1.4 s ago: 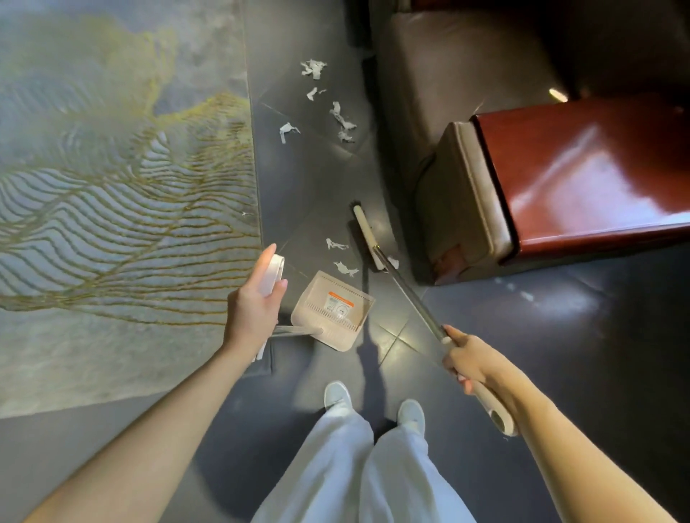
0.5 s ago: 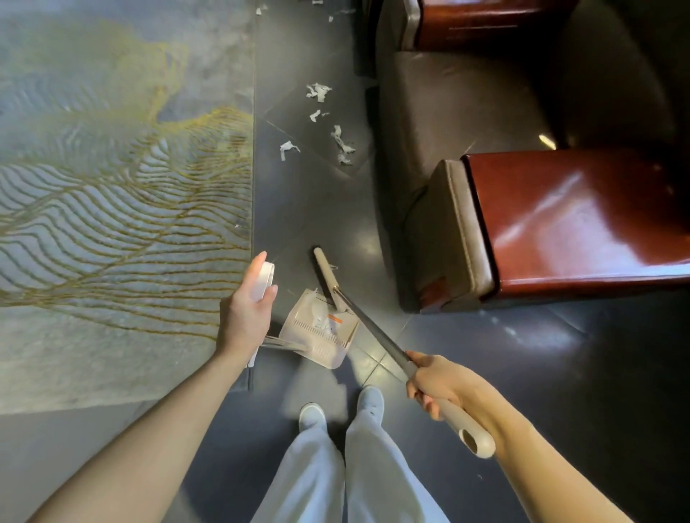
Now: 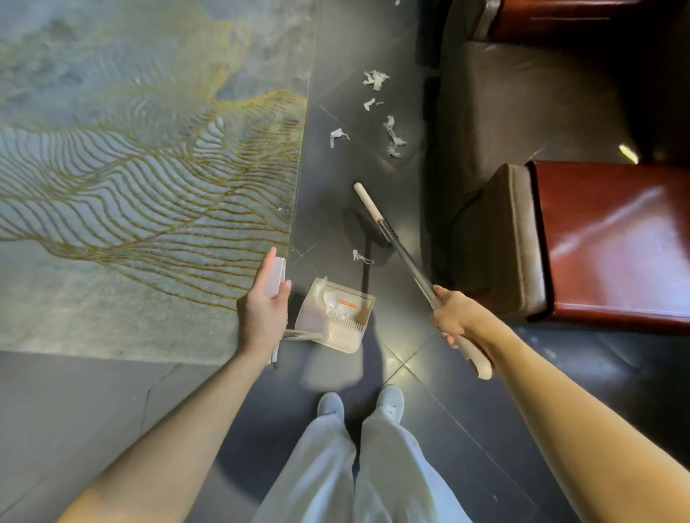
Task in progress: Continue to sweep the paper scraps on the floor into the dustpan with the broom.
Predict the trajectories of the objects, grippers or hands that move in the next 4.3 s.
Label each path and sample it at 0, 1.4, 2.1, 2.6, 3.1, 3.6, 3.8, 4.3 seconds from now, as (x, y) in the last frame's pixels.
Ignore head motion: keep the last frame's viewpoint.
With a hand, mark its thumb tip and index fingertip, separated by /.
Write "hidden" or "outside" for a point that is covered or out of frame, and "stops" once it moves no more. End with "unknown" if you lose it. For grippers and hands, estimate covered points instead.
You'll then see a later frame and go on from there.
long-handled cream broom: (417, 276) (436, 55) (415, 36) outside (373, 23) outside outside outside
long-handled beige dustpan: (330, 318) (349, 53) (359, 14) (352, 12) (323, 20) outside outside outside
left hand: (287, 281)/(273, 248) (322, 29)/outside outside outside outside outside outside outside
right hand: (437, 320)/(434, 282) (458, 89)/(453, 86) (438, 49)/(432, 55) (445, 9)/(432, 13) (400, 29)/(393, 36) outside outside outside

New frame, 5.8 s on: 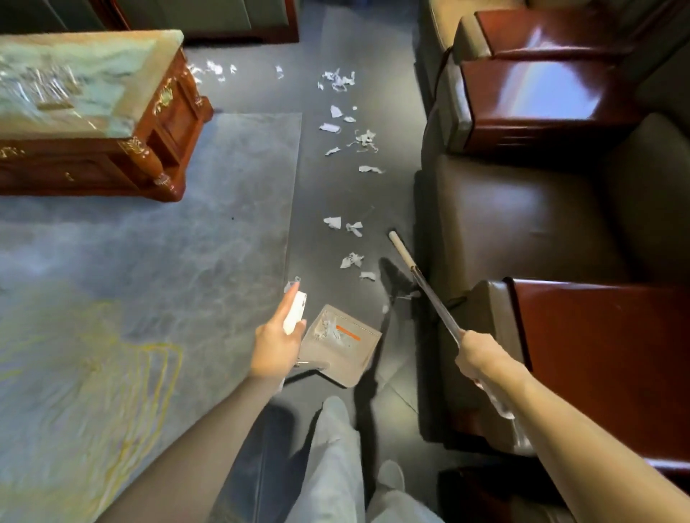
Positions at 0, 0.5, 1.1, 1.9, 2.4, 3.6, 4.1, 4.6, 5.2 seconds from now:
long-handled cream broom: (437, 304) (387, 283) (381, 222) (329, 233) (306, 270) (371, 133) (338, 145) (355, 90) (392, 90)
long-handled beige dustpan: (333, 347) (323, 290) (326, 249) (287, 278) (269, 278) (310, 152) (298, 146) (307, 96) (341, 60)
left hand: (299, 321)/(297, 279) (297, 263)/(295, 230) (295, 236)/(280, 207) (248, 271)/(226, 243) (231, 259)/(209, 232) (284, 146)/(273, 125) (275, 125)/(267, 103) (290, 82)/(285, 59) (323, 48)/(319, 30)
right hand: (464, 355)/(461, 339) (404, 315)/(399, 305) (411, 238)/(405, 241) (364, 253)/(359, 252) (349, 283)/(338, 278) (391, 146)/(389, 150) (365, 151)/(360, 160) (374, 98)/(372, 106) (407, 98)/(407, 103)

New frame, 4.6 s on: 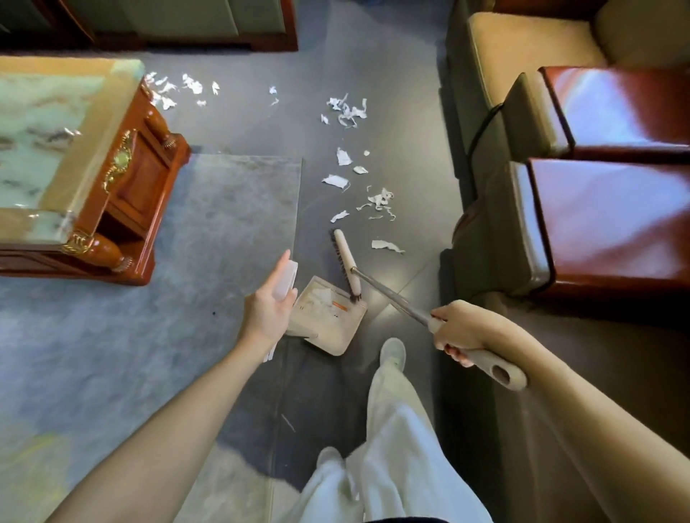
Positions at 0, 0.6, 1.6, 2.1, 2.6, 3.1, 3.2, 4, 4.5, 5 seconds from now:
long-handled cream broom: (401, 302) (442, 233) (426, 188) (431, 136) (385, 154) (371, 141) (363, 146) (392, 63) (391, 80) (409, 41)
long-handled beige dustpan: (321, 317) (372, 210) (345, 181) (345, 145) (335, 135) (315, 136) (314, 134) (340, 87) (356, 65) (370, 45)
left hand: (292, 289)/(285, 249) (344, 186)/(338, 154) (316, 160)/(309, 129) (305, 120)/(298, 94) (303, 114)/(296, 88) (289, 118)/(283, 89) (293, 114)/(287, 85) (308, 70)/(298, 42) (324, 47)/(314, 23) (334, 37)/(323, 12)
right hand: (438, 342)/(428, 333) (470, 266)/(464, 258) (484, 221)/(460, 197) (459, 159)/(452, 145) (424, 171)/(406, 161) (414, 158)/(397, 147) (396, 166)/(384, 155) (418, 77)/(410, 73) (429, 83)/(408, 85) (451, 47)/(427, 45)

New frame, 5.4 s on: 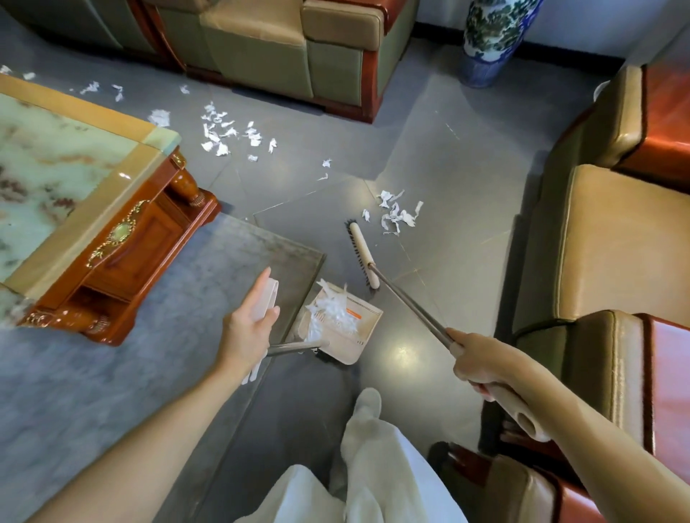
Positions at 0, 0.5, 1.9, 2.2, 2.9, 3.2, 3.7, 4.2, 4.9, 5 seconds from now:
long-handled cream broom: (417, 311) (353, 445) (422, 312) (473, 217) (471, 127) (479, 129) (495, 130) (453, 129) (425, 85) (415, 66)
long-handled beige dustpan: (333, 326) outside (328, 335) (386, 236) (420, 160) (442, 154) (446, 152) (431, 152) (387, 105) (379, 93)
left hand: (275, 309)/(266, 268) (163, 518)/(140, 488) (283, 309)/(272, 268) (339, 214)/(331, 173) (396, 153)/(380, 133) (414, 138)/(395, 120) (412, 136)/(394, 118) (394, 143)/(374, 126) (358, 100)/(336, 81) (349, 88)/(329, 67)
right hand: (463, 365)/(442, 322) (387, 521)/(377, 459) (478, 362)/(450, 320) (517, 251)/(496, 226) (501, 139)/(489, 140) (517, 135)/(495, 131) (549, 131)/(513, 132) (491, 135)/(466, 136) (465, 82)/(437, 88) (453, 61)/(427, 72)

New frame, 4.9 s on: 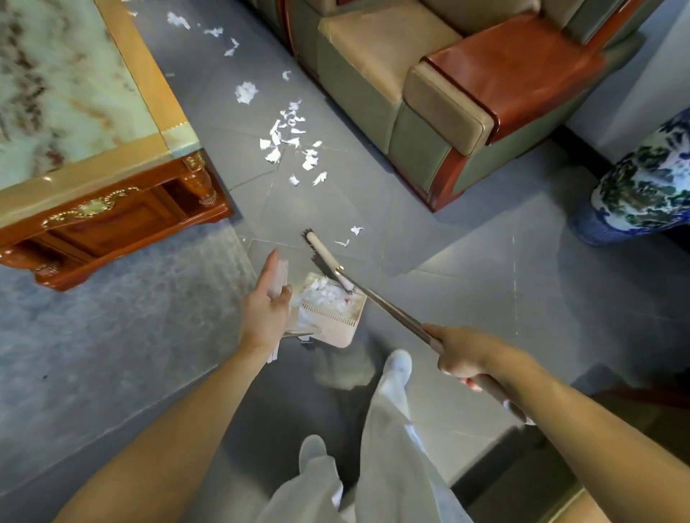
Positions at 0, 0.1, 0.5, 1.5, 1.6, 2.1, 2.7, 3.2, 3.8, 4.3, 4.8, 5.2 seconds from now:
long-handled cream broom: (397, 314) (409, 274) (422, 175) (368, 90) (367, 71) (350, 43) (348, 47) (322, 7) outside outside (288, 32) (295, 8)
long-handled beige dustpan: (325, 314) (333, 286) (355, 212) (327, 113) (325, 99) (320, 60) (314, 53) (298, 33) (284, 1) (281, 9) (262, 28) (263, 28)
left hand: (288, 286)/(276, 248) (297, 258)/(285, 221) (320, 181)/(307, 152) (293, 107)/(274, 79) (292, 90)/(274, 65) (287, 51)/(270, 33) (278, 40)/(259, 19) (263, 22)/outside (250, 8)/outside (247, 11)/outside (229, 23)/(207, 6) (230, 24)/(209, 5)
right hand: (442, 358)/(413, 325) (454, 309)/(424, 288) (463, 196)/(441, 192) (409, 98)/(386, 97) (401, 77)/(383, 80) (380, 42)/(369, 51) (387, 36)/(363, 52) (354, 3)/(336, 14) outside/(320, 9) outside/(301, 1) (315, 21)/(306, 37) outside/(309, 10)

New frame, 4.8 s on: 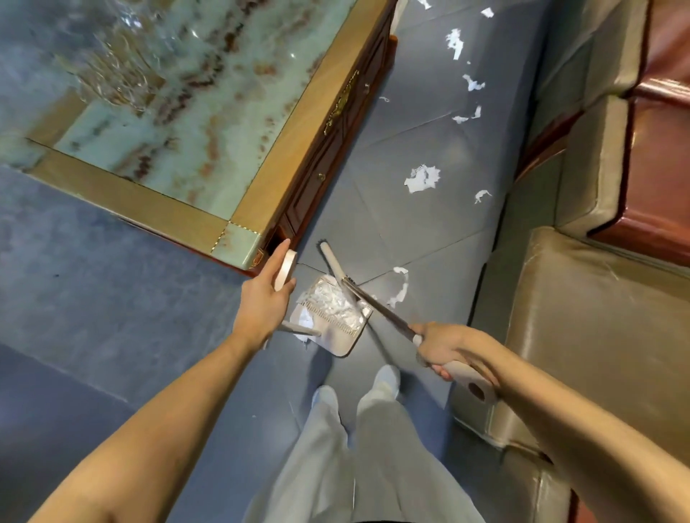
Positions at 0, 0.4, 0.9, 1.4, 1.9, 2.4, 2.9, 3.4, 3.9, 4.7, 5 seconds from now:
long-handled cream broom: (388, 314) (412, 318) (418, 311) (351, 366) (316, 501) outside outside outside outside outside outside
long-handled beige dustpan: (327, 317) (320, 324) (319, 318) (303, 348) (254, 506) outside outside outside outside outside outside
left hand: (289, 278)/(286, 237) (286, 285)/(284, 242) (291, 281)/(292, 240) (281, 301)/(283, 262) (188, 492)/(167, 450) outside unknown
right hand: (425, 354)/(409, 336) (463, 368)/(433, 333) (442, 370)/(433, 353) (381, 423)/(372, 388) outside/(347, 512) outside outside outside outside outside outside

